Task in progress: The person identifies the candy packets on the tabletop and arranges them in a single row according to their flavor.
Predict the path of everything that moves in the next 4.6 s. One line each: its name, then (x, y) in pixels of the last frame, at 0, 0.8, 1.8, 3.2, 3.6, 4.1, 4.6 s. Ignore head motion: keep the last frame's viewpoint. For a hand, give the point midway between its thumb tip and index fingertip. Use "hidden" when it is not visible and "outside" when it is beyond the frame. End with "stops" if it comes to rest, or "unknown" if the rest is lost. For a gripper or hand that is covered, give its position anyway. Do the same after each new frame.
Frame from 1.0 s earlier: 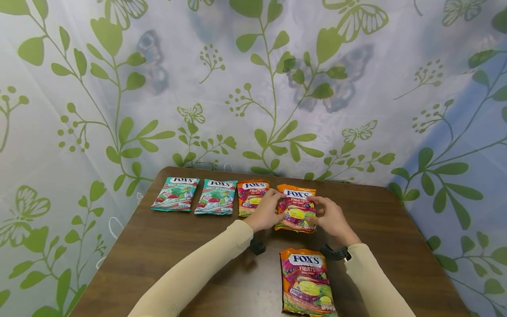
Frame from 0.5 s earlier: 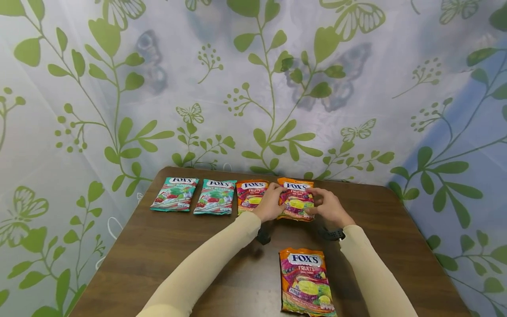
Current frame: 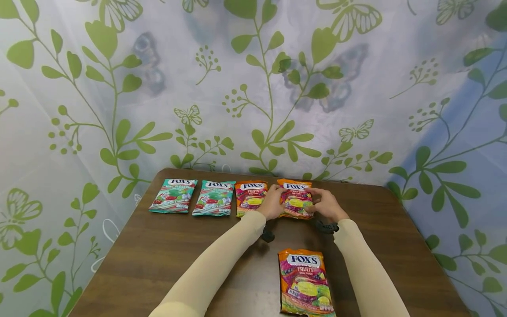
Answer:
left hand: (291, 198) (290, 200) (293, 194) (286, 233) (286, 251) (285, 265) (286, 274)
right hand: (309, 200) (310, 202) (316, 196) (322, 238) (325, 250) (326, 262) (323, 270)

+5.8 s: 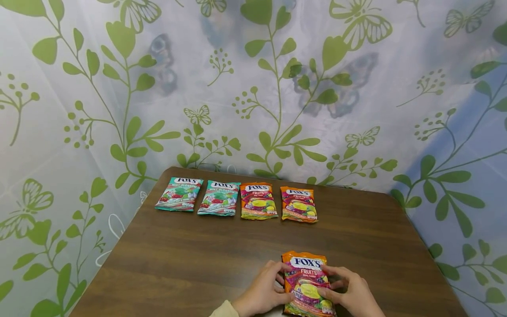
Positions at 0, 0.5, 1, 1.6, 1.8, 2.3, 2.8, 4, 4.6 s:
orange Fox's Fruits candy packet: (307, 285) (308, 285) (308, 285) (315, 280) (316, 277) (322, 264) (326, 254) (337, 230) (339, 221)
left hand: (298, 286) (298, 287) (299, 287) (305, 282) (306, 278) (313, 265) (317, 253) (331, 230) (333, 221)
right hand: (324, 279) (324, 281) (325, 281) (331, 275) (333, 272) (339, 261) (343, 251) (353, 230) (355, 221)

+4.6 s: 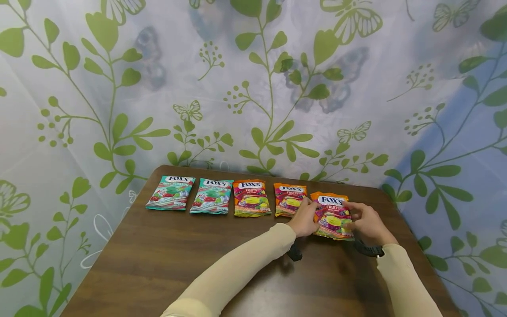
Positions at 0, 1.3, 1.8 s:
orange Fox's Fruits candy packet: (332, 217) (333, 206) (333, 207)

